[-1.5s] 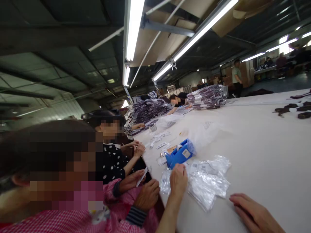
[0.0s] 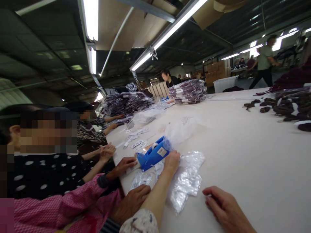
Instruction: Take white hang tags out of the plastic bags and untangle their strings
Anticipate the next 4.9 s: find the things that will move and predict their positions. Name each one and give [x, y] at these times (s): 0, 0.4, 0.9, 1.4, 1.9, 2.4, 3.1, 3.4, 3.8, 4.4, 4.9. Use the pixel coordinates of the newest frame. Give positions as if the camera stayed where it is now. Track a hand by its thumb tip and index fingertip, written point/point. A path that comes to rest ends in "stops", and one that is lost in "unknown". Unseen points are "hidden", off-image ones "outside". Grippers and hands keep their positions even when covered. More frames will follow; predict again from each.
white barcode hang tag with string: hidden [181, 159] [180, 165] [220, 190] [214, 179] [215, 194] [213, 189] [214, 191] [218, 208] [214, 200] [213, 199]
left hand: [181, 155]/[180, 153] [179, 149]/[177, 148] [180, 142]/[180, 144] [207, 152]/[206, 152] [208, 182]/[206, 166] [209, 197]/[212, 203] [210, 211]/[214, 213] [212, 213]/[219, 215] [203, 205]/[202, 186] [200, 200]/[203, 189] [188, 191]/[192, 193]
right hand: [206, 198]/[203, 197] [206, 196]/[202, 197] [211, 182]/[209, 169] [220, 183]/[212, 177] [223, 181]/[216, 180] [227, 189]/[220, 195] [212, 193]/[212, 198] [217, 189]/[218, 197] [224, 198]/[221, 202] stops

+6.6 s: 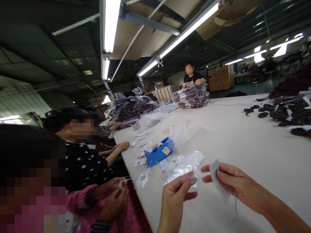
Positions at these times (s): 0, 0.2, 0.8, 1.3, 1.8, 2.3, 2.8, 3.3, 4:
white barcode hang tag with string: [220, 180] [221, 176] [214, 191] [217, 197] [217, 202] [221, 210] [212, 206] [209, 207] [206, 215]
small clear plastic bag: [192, 182] [192, 188] [201, 196] [209, 199] [211, 206] [217, 213] [213, 209] [209, 208] [206, 216]
left hand: [191, 179]/[195, 177] [193, 192]/[197, 191] [203, 200]/[204, 196] [209, 204]/[214, 210] [207, 197]/[215, 209] [217, 207]/[221, 210] [209, 199]/[212, 198] [205, 196]/[208, 194] [203, 199]/[206, 202]
right hand: [215, 170]/[206, 171] [225, 173]/[217, 178] [227, 186]/[209, 187] [224, 192]/[216, 194] [223, 192]/[218, 200] [222, 199]/[220, 210] [220, 194]/[209, 172] [216, 187]/[223, 202] [209, 192]/[213, 202]

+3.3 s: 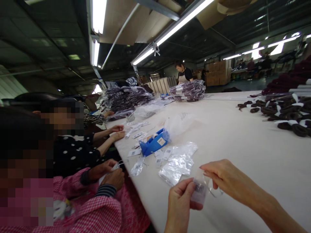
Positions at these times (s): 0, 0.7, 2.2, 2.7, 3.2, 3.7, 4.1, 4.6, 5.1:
white barcode hang tag with string: [199, 192] [195, 200] [139, 179] stops
small clear plastic bag: [199, 193] [195, 202] [139, 179] stops
left hand: [196, 181]/[199, 180] [195, 185]/[197, 187] [169, 147]/[168, 145] [172, 146]/[170, 145] [169, 148]/[167, 148] [166, 143]/[165, 144] [167, 142]/[166, 143] [163, 139]/[163, 139] [163, 143]/[163, 143]
right hand: [207, 173]/[212, 186] [200, 178]/[204, 186] [202, 187]/[195, 185] [205, 188]/[199, 186] [204, 189]/[199, 187] [204, 189]/[198, 186] [204, 190]/[198, 187] [184, 166]/[182, 168] [170, 156]/[171, 156]

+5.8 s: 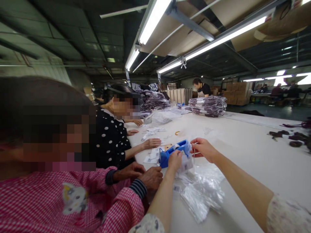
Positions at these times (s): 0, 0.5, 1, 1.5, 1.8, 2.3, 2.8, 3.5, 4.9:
white barcode hang tag with string: [187, 162] [196, 160] [245, 192] [246, 200] [240, 207] outside outside outside outside
small clear plastic bag: hidden hidden hidden hidden hidden hidden hidden [212, 190] outside
left hand: [183, 152]/[182, 151] [201, 169]/[198, 153] [242, 200]/[244, 187] [248, 202]/[253, 202] [239, 209]/[243, 219] outside [206, 208]/[214, 189] [211, 197]/[209, 201] outside
right hand: [189, 143]/[188, 144] [191, 130]/[190, 131] [219, 121]/[221, 121] [251, 130]/[250, 126] [279, 150]/[270, 148] outside outside outside outside

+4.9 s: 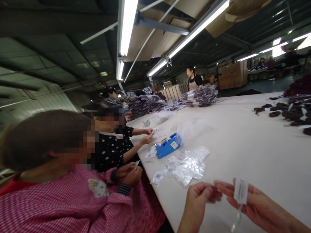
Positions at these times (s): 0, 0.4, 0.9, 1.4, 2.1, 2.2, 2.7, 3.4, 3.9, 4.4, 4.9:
white barcode hang tag with string: [241, 191] [240, 174] [236, 179] [234, 183] [234, 194] [231, 190] [232, 190] [230, 209] [224, 216] [174, 191] [164, 181]
small clear plastic bag: [212, 190] [210, 188] [216, 196] [222, 195] [223, 204] [221, 199] [223, 196] [229, 212] [225, 217] [174, 191] [164, 181]
left hand: [214, 188]/[220, 193] [212, 190]/[212, 193] [219, 203]/[219, 208] [221, 205]/[223, 207] [225, 212]/[228, 210] [222, 208]/[227, 206] [221, 201]/[224, 204] [228, 202]/[231, 207] [224, 198]/[225, 204] [179, 180]/[178, 183] [162, 165]/[160, 163]
right hand: [238, 189]/[232, 185] [242, 175]/[238, 173] [245, 175]/[243, 176] [243, 180]/[242, 182] [240, 189]/[236, 191] [240, 187]/[237, 189] [241, 186]/[235, 186] [237, 197]/[220, 178] [231, 193]/[220, 183] [234, 191]/[224, 182] [235, 200]/[227, 192]

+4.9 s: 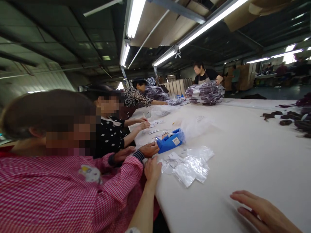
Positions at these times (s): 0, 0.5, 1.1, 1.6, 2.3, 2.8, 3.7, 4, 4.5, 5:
white barcode hang tag with string: [165, 178] [157, 169] stops
small clear plastic bag: [165, 178] [157, 169] stops
bunch of white hang tags: [173, 159] [173, 159] [174, 157] [173, 158] [179, 141] [204, 183] [229, 225] [228, 228] [219, 219] [212, 202]
left hand: [161, 160]/[160, 157] [183, 170]/[187, 169] [179, 177]/[184, 173] unknown
right hand: [242, 209]/[233, 199] [198, 159]/[195, 163] [172, 153]/[173, 150] [171, 154]/[172, 153] [176, 133]/[175, 134] [197, 166]/[196, 163] [211, 180]/[213, 190] [221, 187]/[213, 185] [227, 181]/[224, 192] [225, 180]/[225, 187]

